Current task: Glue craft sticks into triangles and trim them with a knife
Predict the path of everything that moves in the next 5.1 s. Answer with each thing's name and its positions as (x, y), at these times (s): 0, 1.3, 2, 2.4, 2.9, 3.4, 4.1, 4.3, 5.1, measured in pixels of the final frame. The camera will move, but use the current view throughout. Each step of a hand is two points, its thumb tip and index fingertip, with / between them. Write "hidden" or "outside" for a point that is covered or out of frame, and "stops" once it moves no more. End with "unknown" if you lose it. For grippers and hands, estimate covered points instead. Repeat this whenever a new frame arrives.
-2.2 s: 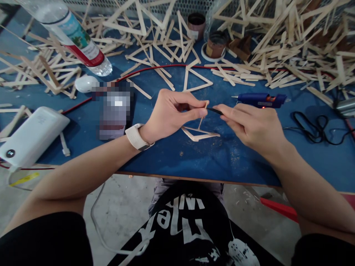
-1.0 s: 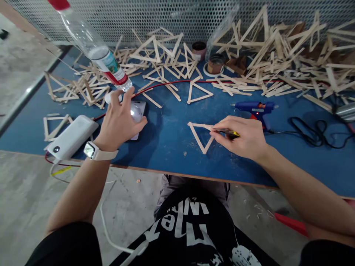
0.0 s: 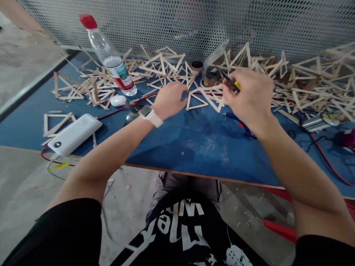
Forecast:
black and yellow utility knife: (232, 83) (218, 125) (214, 124) (214, 125) (215, 125) (214, 125) (214, 125) (212, 124) hidden
craft stick triangle: (195, 101) (192, 130) (191, 124) (190, 119) (189, 122) (188, 119) (189, 123) (190, 126) (192, 125)
left hand: (186, 99)/(186, 94) (205, 117)/(208, 113) (203, 118)/(205, 111) (203, 119)/(202, 116) (203, 117)/(202, 116) (204, 116)/(201, 115) (201, 118)/(202, 115) (202, 118)/(201, 116) (206, 120)/(203, 118)
right hand: (219, 85)/(222, 86) (214, 126)/(206, 118) (213, 126)/(205, 119) (213, 126)/(204, 119) (213, 126)/(205, 119) (214, 126)/(206, 120) (213, 127)/(205, 120) (213, 127)/(205, 120) (219, 126)/(208, 118)

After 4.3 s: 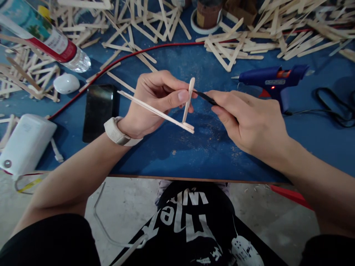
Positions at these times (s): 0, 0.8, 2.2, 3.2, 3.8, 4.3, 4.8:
black and yellow utility knife: (213, 102) hidden (233, 129) (217, 103) (237, 131) (233, 122) (229, 115)
craft stick triangle: (168, 116) (169, 116) (180, 131) (182, 120) (182, 135) (184, 103) (188, 132)
left hand: (191, 96)/(188, 92) (197, 100)/(190, 96) (195, 114)/(191, 97) (197, 109)/(190, 101) (201, 113)/(195, 99) (199, 102)/(190, 100) (202, 111)/(197, 101)
right hand: (215, 108)/(201, 96) (226, 105)/(205, 92) (210, 107)/(204, 120) (218, 107)/(210, 108) (213, 111)/(206, 123) unknown

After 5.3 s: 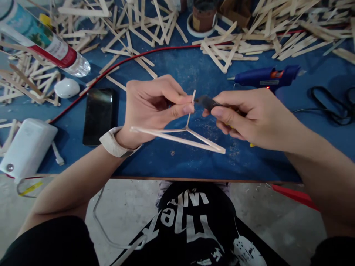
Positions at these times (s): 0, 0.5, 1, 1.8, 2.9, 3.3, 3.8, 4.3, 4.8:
black and yellow utility knife: (226, 110) (228, 111) (231, 130) hidden (224, 112) (223, 130) (215, 107) (223, 111) (226, 130)
craft stick triangle: (182, 137) (182, 124) (183, 141) (180, 125) (178, 137) (180, 136) (181, 133) (183, 128) (180, 141)
left hand: (201, 114)/(195, 105) (196, 114)/(192, 103) (198, 111)/(195, 101) (199, 110)/(193, 107) (193, 125)/(191, 103) (194, 120)/(189, 105) (195, 124)/(191, 106) (195, 114)/(189, 104) (196, 113)/(188, 110)
right hand: (209, 113)/(206, 121) (212, 111)/(204, 114) (206, 115)/(204, 125) unknown

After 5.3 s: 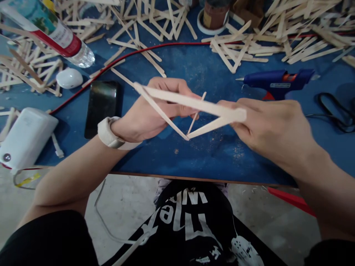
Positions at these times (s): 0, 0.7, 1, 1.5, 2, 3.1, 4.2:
black and yellow utility knife: (235, 123) (233, 111) (218, 106) (235, 130) (235, 110) (239, 133) hidden
craft stick triangle: (190, 112) (191, 133) (191, 118) (192, 136) (193, 136) (190, 137) (194, 108)
right hand: (229, 114)/(215, 113) (218, 113)/(217, 122) (231, 108)/(217, 108) (218, 114)/(215, 127) (222, 113)/(216, 120) (218, 113)/(212, 126) (225, 114)/(213, 115)

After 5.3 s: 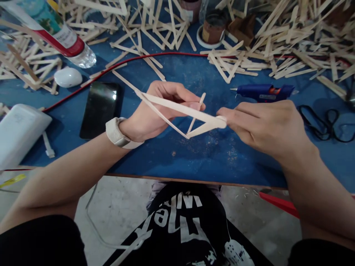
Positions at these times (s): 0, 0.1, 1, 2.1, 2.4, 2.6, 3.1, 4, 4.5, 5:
black and yellow utility knife: hidden hidden (245, 113) (231, 112) (235, 111) (231, 115) (230, 115) (220, 112) (234, 137) (235, 137)
craft stick triangle: (184, 117) (180, 119) (197, 154) (205, 96) (207, 97) (212, 98) (213, 100) (216, 100) (212, 81) (205, 99)
left hand: (210, 110)/(197, 107) (211, 110)/(195, 106) (210, 125)/(202, 115) (204, 99)/(201, 94) (203, 100)/(203, 92) (207, 103)/(205, 95) (207, 102)/(206, 98) (207, 107)/(206, 101) (206, 114)/(211, 106) (209, 112)/(208, 110)
right hand: (226, 117)/(217, 114) (225, 116)/(216, 113) (227, 115)/(216, 111) (230, 114)/(221, 110) (221, 111)/(218, 119) (220, 113)/(218, 121) (218, 115)/(219, 123) (219, 117)/(215, 122) (214, 118)/(218, 134) (222, 117)/(221, 121)

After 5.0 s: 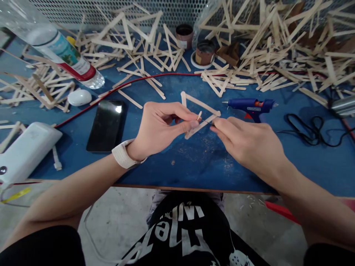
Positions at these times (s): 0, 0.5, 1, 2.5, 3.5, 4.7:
black and yellow utility knife: (226, 146) (227, 146) (222, 130) (210, 123) (228, 149) (210, 125)
craft stick triangle: (197, 114) (194, 96) (200, 113) (196, 125) (201, 109) (197, 132)
right hand: (214, 128)/(214, 132) (206, 129)/(209, 144) (211, 130)/(213, 138) (215, 125)/(217, 133) (205, 129)/(215, 147) (211, 129)/(219, 138)

